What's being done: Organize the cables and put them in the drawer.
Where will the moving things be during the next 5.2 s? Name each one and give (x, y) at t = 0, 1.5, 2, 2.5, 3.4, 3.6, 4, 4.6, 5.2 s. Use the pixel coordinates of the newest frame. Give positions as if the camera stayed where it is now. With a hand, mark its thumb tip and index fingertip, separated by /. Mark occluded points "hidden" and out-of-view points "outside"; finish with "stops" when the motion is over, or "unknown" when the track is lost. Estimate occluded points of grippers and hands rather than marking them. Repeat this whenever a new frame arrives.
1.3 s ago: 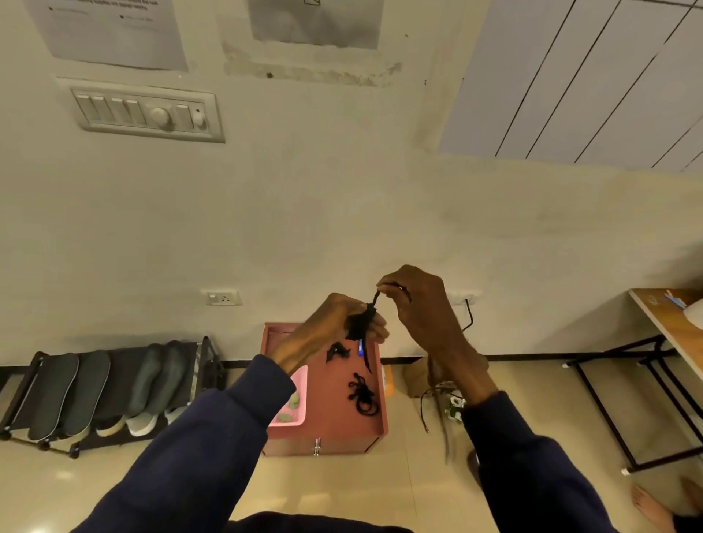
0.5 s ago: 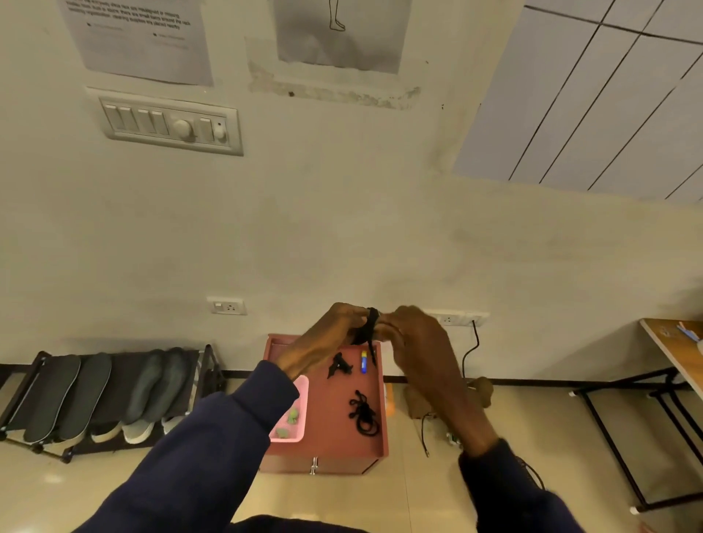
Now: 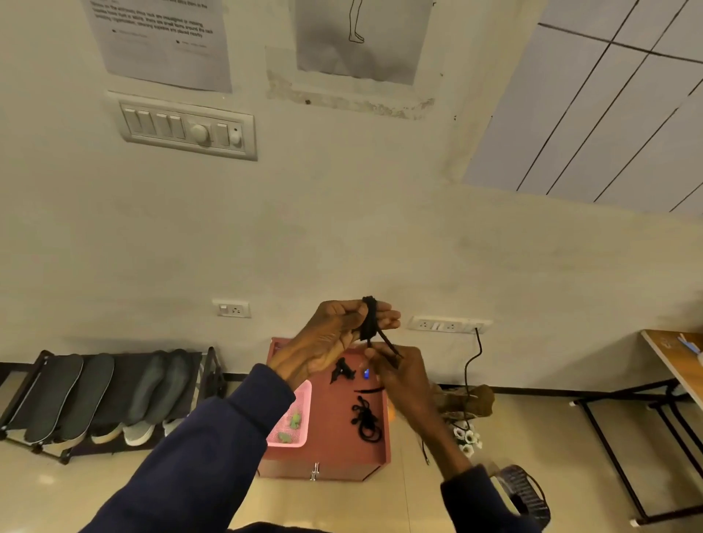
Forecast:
black shoelace-like cord: (370, 320) (331, 383) (350, 419) (340, 463) (335, 484) (336, 482) (338, 484) (346, 501) (345, 497)
reddish-brown drawer: (316, 469) (316, 469) hidden hidden hidden hidden (318, 467) (312, 501) (315, 509)
left hand: (369, 310)/(385, 310) (335, 363)/(343, 375) (353, 404)/(362, 415) (341, 443)/(344, 453) (326, 480)/(324, 479) (314, 476)/(310, 474) (321, 474)/(317, 474) outside outside
right hand: (372, 348)/(362, 358) (343, 375)/(338, 373) (360, 410)/(355, 403) (349, 452)/(344, 452) (341, 478)/(342, 471) (343, 480)/(345, 473) (345, 481)/(346, 474) (351, 496)/(353, 490) (351, 498)/(355, 496)

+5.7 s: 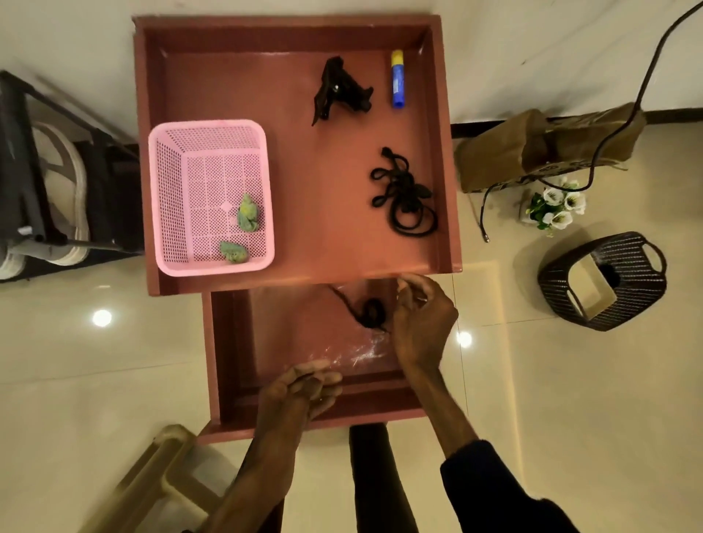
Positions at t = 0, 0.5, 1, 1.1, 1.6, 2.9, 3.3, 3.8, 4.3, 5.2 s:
black shoelace-like cord: (403, 193) (388, 181) (385, 216) (385, 210) (393, 215) (400, 200) (453, 125) hidden hidden hidden
left hand: (323, 379)/(326, 368) (334, 310)/(337, 301) (344, 288)/(339, 287) (337, 287)/(336, 284) (327, 256)/(333, 242) (413, 124)/(375, 47) unknown
right hand: (406, 285)/(404, 273) (409, 173)/(409, 163) (397, 181)/(392, 177) (399, 170)/(393, 166) (424, 169)/(412, 159) (446, 108)/(444, 82) unknown

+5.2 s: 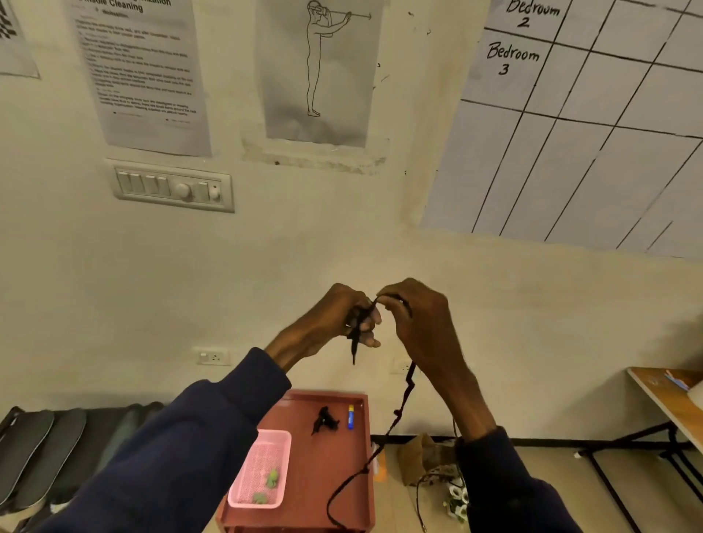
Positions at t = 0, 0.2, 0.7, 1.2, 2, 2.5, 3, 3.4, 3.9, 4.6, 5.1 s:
black shoelace-like cord: (362, 320) (367, 325) (364, 287) (370, 332) (365, 305) (359, 335) (344, 328) (340, 346) (328, 333) (339, 349) (344, 376)
left hand: (365, 303)/(377, 324) (372, 301)/(387, 313) (365, 267)/(379, 268) (375, 313)/(393, 325) (362, 290)/(379, 292) (359, 312)/(380, 325) (340, 314)/(358, 318) (339, 325)/(362, 334) (328, 322)/(345, 322) (334, 330)/(359, 336) (345, 344)/(366, 375)
right hand: (392, 298)/(382, 298) (385, 304)/(371, 302) (371, 335)/(359, 343) (393, 305)/(380, 308) (360, 356)/(348, 360) (378, 317)/(366, 322) (363, 345)/(355, 351) (367, 330)/(352, 331) (350, 372)/(339, 368) (338, 388)/(324, 399) (372, 345)/(365, 347)

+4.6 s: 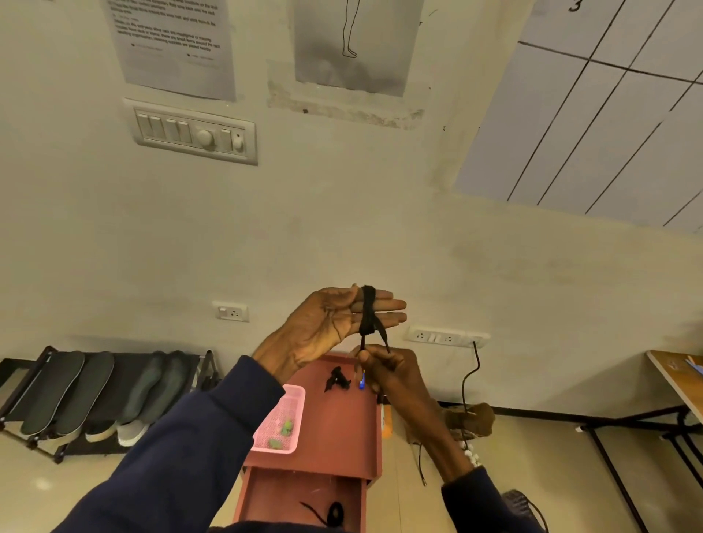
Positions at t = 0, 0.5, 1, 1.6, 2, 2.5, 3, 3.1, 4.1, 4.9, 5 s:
black shoelace-like cord: (368, 311) (371, 338) (369, 315) (382, 334) (373, 328) (381, 330) (372, 324) (375, 333) (378, 391) (369, 387) (368, 388)
left hand: (364, 292)/(388, 299) (374, 307)/(394, 339) (365, 296)/(391, 305) (375, 288)/(404, 338) (368, 291)/(383, 316) (376, 297)/(397, 320) (368, 292)/(385, 313) (377, 292)/(384, 333) (389, 371)/(391, 376) (373, 382)/(376, 376) (370, 379)/(377, 377)
right hand: (364, 350)/(350, 359) (402, 310)/(394, 311) (366, 364)/(351, 370) (403, 315)/(394, 317) (387, 335)/(369, 334) (393, 335)/(380, 327) (384, 355)/(383, 350) (389, 344)/(391, 340) (392, 378)/(385, 363) (379, 368)/(369, 361) (377, 367)/(369, 363)

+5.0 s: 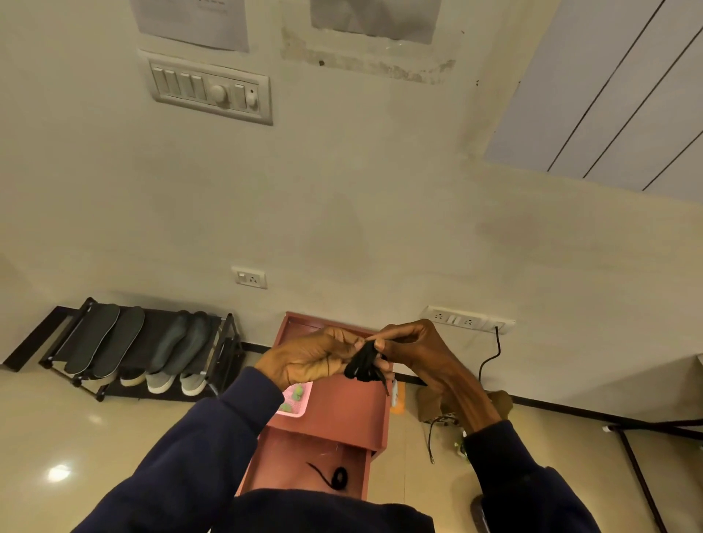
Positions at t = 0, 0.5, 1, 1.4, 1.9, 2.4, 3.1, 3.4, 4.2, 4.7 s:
black shoelace-like cord: (365, 362) (333, 318) (307, 329) (327, 331) (357, 347) (341, 383) (305, 456) (306, 477) (317, 470) (315, 471)
left hand: (368, 353)/(376, 352) (338, 294)/(347, 311) (311, 328)/(319, 329) (331, 328)/(342, 333) (356, 313)/(361, 333) (335, 380)/(338, 378) (291, 462)/(291, 456) (281, 487)/(285, 479) (285, 480)/(292, 476) (289, 482)/(295, 477)
right hand: (376, 342)/(368, 337) (345, 303)/(345, 301) (316, 312)/(317, 311) (338, 313)/(335, 312) (359, 328)/(356, 325) (346, 366)/(343, 361) (308, 447)/(310, 443) (309, 468)/(310, 468) (318, 465)/(320, 456) (316, 476)/(322, 462)

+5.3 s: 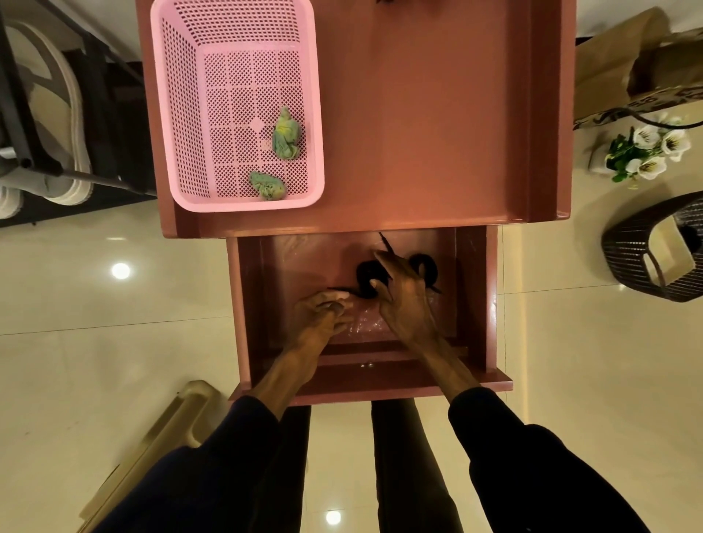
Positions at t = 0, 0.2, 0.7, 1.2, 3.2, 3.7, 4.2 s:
black phone holder clamp: outside outside outside outside (403, 60) (377, 132) (352, 205)
blue glue stick with yellow cap: outside outside outside outside hidden hidden (330, 77)
left hand: (340, 307)/(347, 298) (340, 307)/(349, 300) (332, 312)/(341, 301) (331, 310)/(338, 300) (371, 49)/(383, 29) unknown
right hand: (380, 286)/(382, 251) (374, 300)/(376, 254) (377, 294)/(391, 265) (412, 312)/(411, 299) unknown

